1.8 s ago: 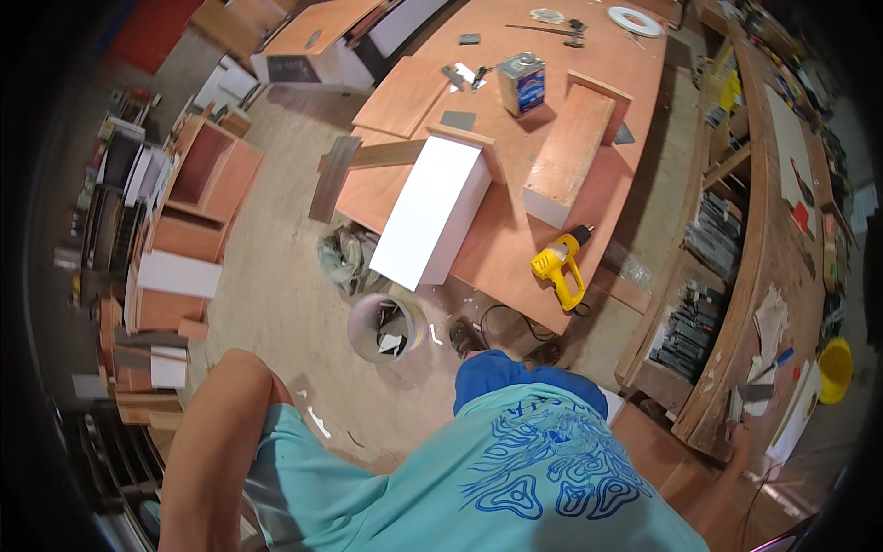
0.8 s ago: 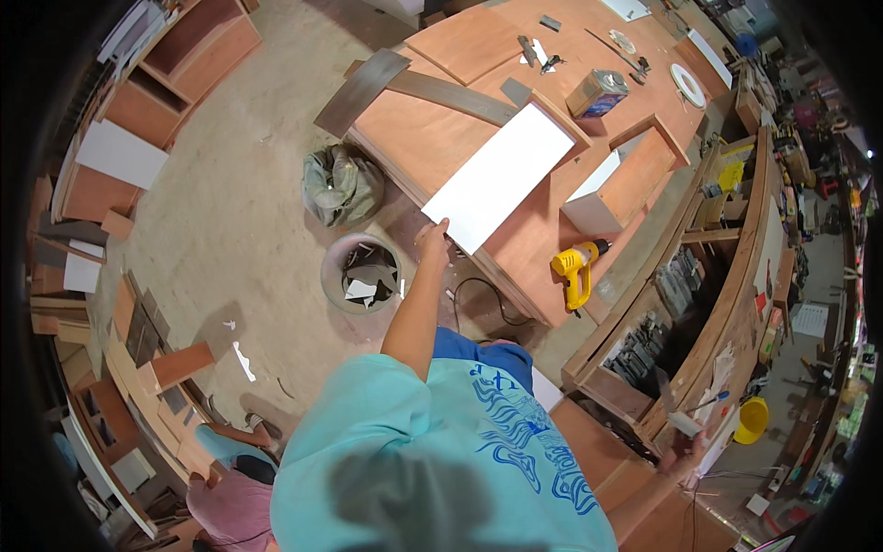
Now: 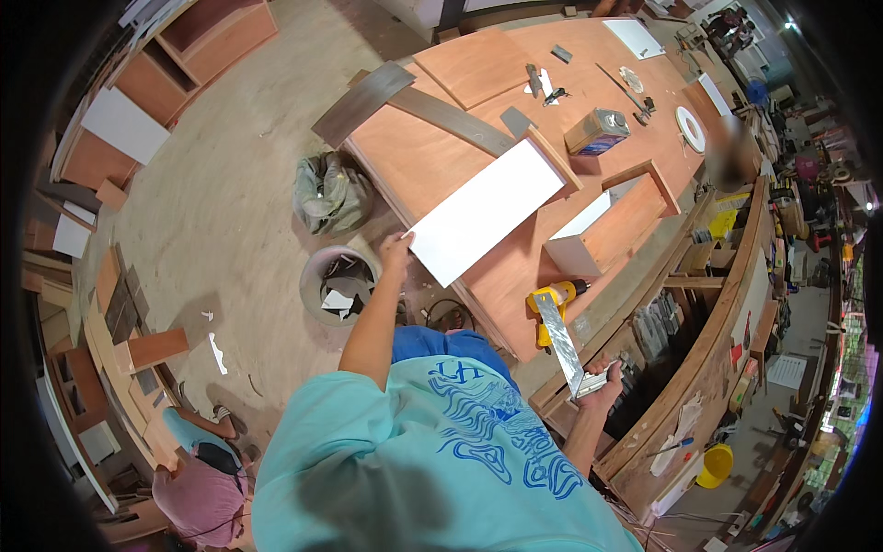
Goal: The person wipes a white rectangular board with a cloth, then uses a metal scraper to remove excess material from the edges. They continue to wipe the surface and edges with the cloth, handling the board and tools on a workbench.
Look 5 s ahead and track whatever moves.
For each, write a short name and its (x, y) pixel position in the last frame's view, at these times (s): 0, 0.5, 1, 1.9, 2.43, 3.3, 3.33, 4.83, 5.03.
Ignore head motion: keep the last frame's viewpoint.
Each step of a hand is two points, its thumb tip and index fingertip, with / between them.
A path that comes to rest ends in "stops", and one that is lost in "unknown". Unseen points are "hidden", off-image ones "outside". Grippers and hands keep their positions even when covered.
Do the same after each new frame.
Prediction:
white laminated wooden drawer: (491, 208) (479, 209) (486, 215) (499, 230) (490, 220) (496, 220) (497, 219) (496, 215) (492, 214)
metal try square: (568, 359) (553, 356) (536, 369) (529, 366) (551, 332) (473, 250) (470, 248) (438, 243) (436, 252)
left hand: (414, 234)/(411, 235) (401, 229)/(397, 232) (444, 206)/(440, 213) (481, 211)/(475, 215) (423, 249)/(420, 252) (414, 243)/(423, 246) (416, 246)/(424, 248) (409, 241)/(423, 252) (392, 226)/(415, 244)
right hand: (617, 363)/(605, 356) (605, 351)/(595, 343) (582, 356)/(575, 352) (554, 348)/(562, 348) (565, 306)/(571, 304) (489, 251)/(490, 251) (485, 250)/(486, 251) (445, 247)/(445, 246) (441, 255)/(443, 253)

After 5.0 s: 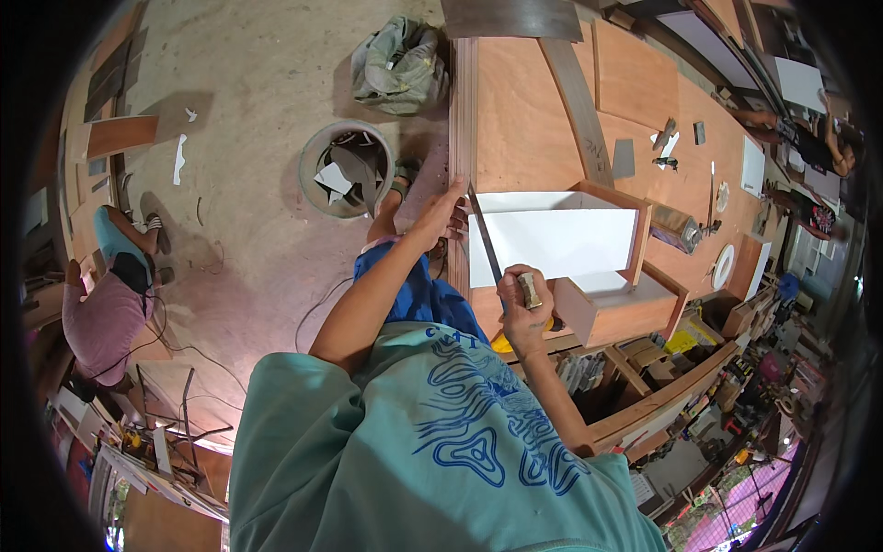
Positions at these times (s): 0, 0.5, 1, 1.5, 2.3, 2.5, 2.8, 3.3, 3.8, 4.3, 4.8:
left hand: (461, 180)/(468, 211) (468, 192)/(470, 218) (479, 187)/(470, 217) (474, 192)/(465, 222) (475, 196)/(469, 225) (476, 197)/(467, 226) (472, 196)/(466, 225) (472, 194)/(471, 221) (468, 198)/(471, 220) (467, 198)/(473, 218) (466, 184)/(469, 206)
right hand: (505, 277)/(506, 275) (503, 287)/(506, 284) (510, 282)/(513, 279) (503, 289)/(506, 287) (496, 300)/(501, 289) (494, 300)/(498, 290) (494, 300)/(497, 290) (491, 300)/(494, 289) (498, 298)/(499, 293) (493, 288)/(493, 288) (485, 268)/(487, 266)

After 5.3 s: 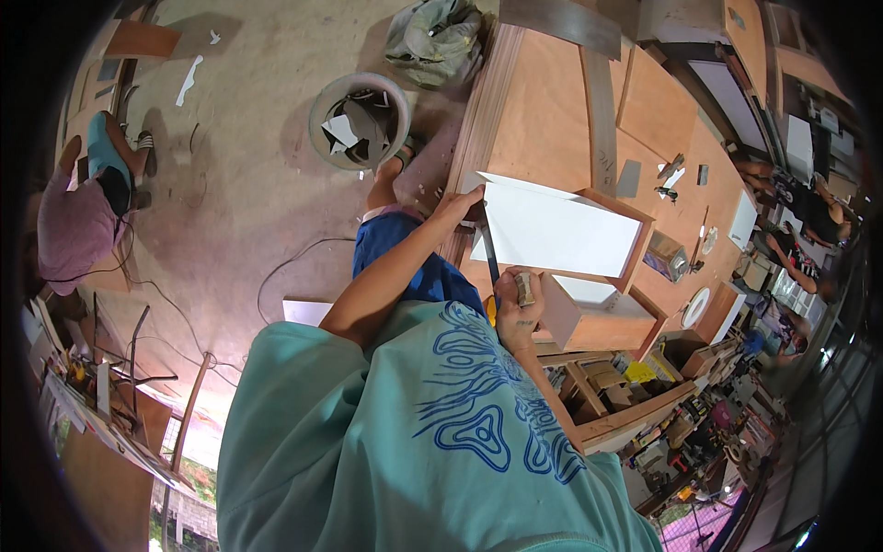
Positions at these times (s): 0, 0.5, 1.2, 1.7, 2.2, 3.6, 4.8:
metal try square: (493, 255) (491, 249) (522, 252) (521, 270) (510, 253) (487, 262) (482, 259)
left hand: (484, 187)/(486, 203) (481, 171)/(481, 188) (441, 211)/(453, 208) (455, 213)/(459, 215) (473, 193)/(475, 196) (486, 209)/(477, 198) (492, 206)/(484, 203)
right hand: (505, 274)/(506, 274) (503, 261)/(505, 259) (538, 316)/(547, 274) (539, 310)/(535, 292) (511, 315)/(537, 281) (485, 277)/(491, 276) (481, 275)/(485, 270)

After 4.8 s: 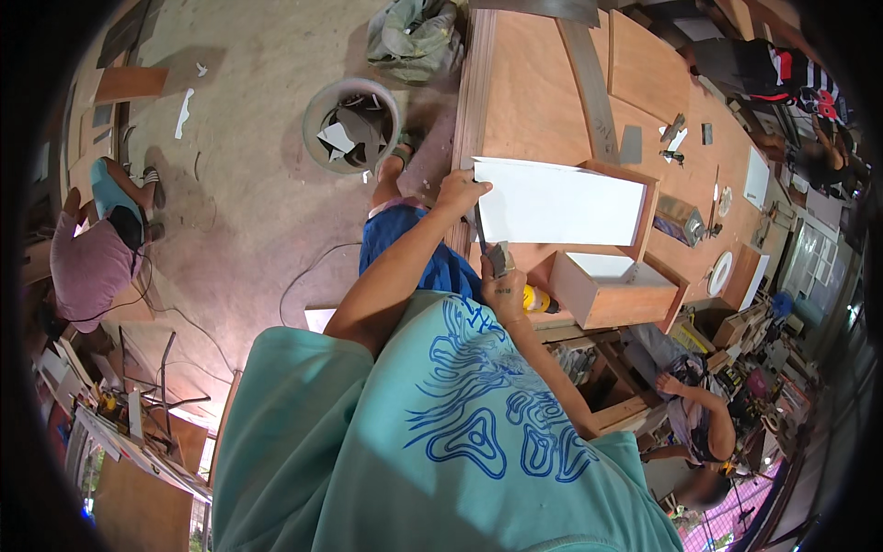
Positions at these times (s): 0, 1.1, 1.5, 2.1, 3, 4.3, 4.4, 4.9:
metal try square: (484, 241) (484, 249) (525, 238) (515, 224) (506, 222) (505, 221) (502, 218) (495, 208)
left hand: (489, 188)/(482, 186) (434, 197)/(435, 193) (449, 225)/(449, 214) (495, 233)/(485, 227) (491, 243)/(482, 236) (504, 244)/(481, 234) (502, 241)/(487, 233) (495, 242)/(486, 248)
right hand: (486, 258)/(490, 253) (501, 296)/(488, 282) (556, 276)/(567, 239) (523, 238)/(543, 198) (508, 237)/(529, 196) (506, 236)/(527, 190) (504, 232)/(524, 187) (500, 212)/(510, 179)

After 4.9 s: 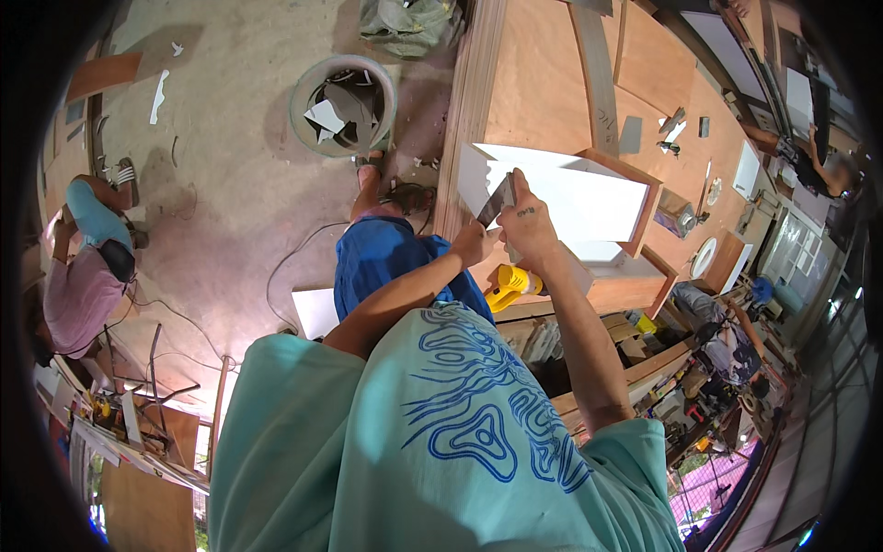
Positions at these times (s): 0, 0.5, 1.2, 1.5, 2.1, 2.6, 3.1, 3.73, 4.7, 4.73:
metal try square: (499, 201) (515, 219) (505, 223) (500, 213) (506, 208) (545, 222) (596, 199) (582, 185) (571, 171) (571, 169)
left hand: (496, 233)/(487, 238) (495, 245)/(484, 227) (490, 242)/(491, 224) (487, 244)/(484, 235) (492, 236)/(494, 232) (490, 257)/(477, 247) (490, 201)/(485, 199) (468, 181)/(466, 176) (317, 226)/(312, 221) (306, 230)/(301, 228)
right hand: (509, 211)/(519, 176) (518, 241)/(539, 201) (510, 241)/(529, 200) (504, 228)/(517, 189) (510, 225)/(522, 192) (563, 241)/(580, 201) (593, 231)/(585, 222) (573, 217)/(568, 209) (563, 199)/(561, 197) (564, 199)/(562, 198)

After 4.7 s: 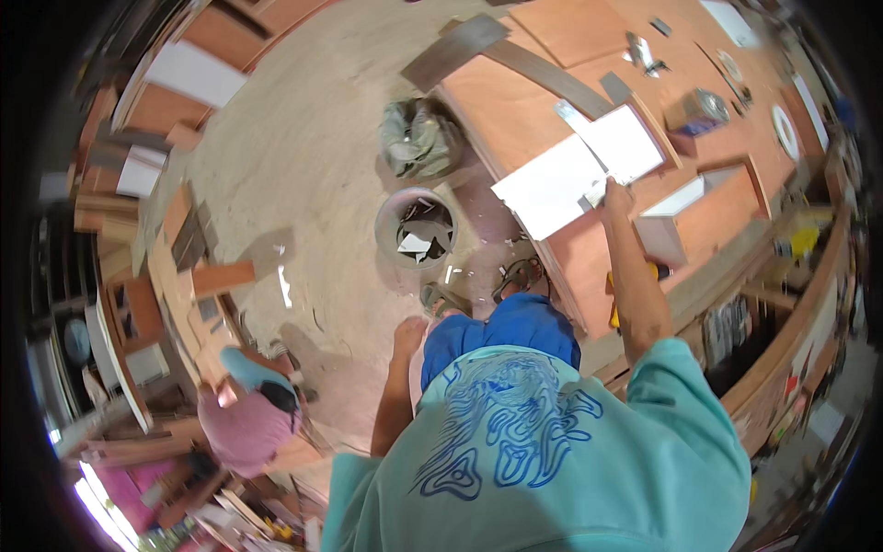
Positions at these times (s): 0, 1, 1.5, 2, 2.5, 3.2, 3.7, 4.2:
metal try square: (590, 150) (597, 136) (601, 141) (604, 143) (600, 145) (597, 149) (618, 182) (625, 202)
left hand: (428, 320)/(426, 321) (343, 396)/(348, 401) (345, 384)/(350, 389) (370, 384)/(375, 388) (451, 280)/(452, 278) (515, 227)/(516, 229) (536, 252)/(537, 248) (436, 322)/(439, 326)
right hand: (607, 177)/(607, 178) (614, 164)/(617, 168) (616, 168)/(622, 173) (619, 169)/(622, 174) (616, 173)/(611, 172) (619, 174)/(610, 174) (631, 218)/(620, 220) (652, 227)/(640, 233)

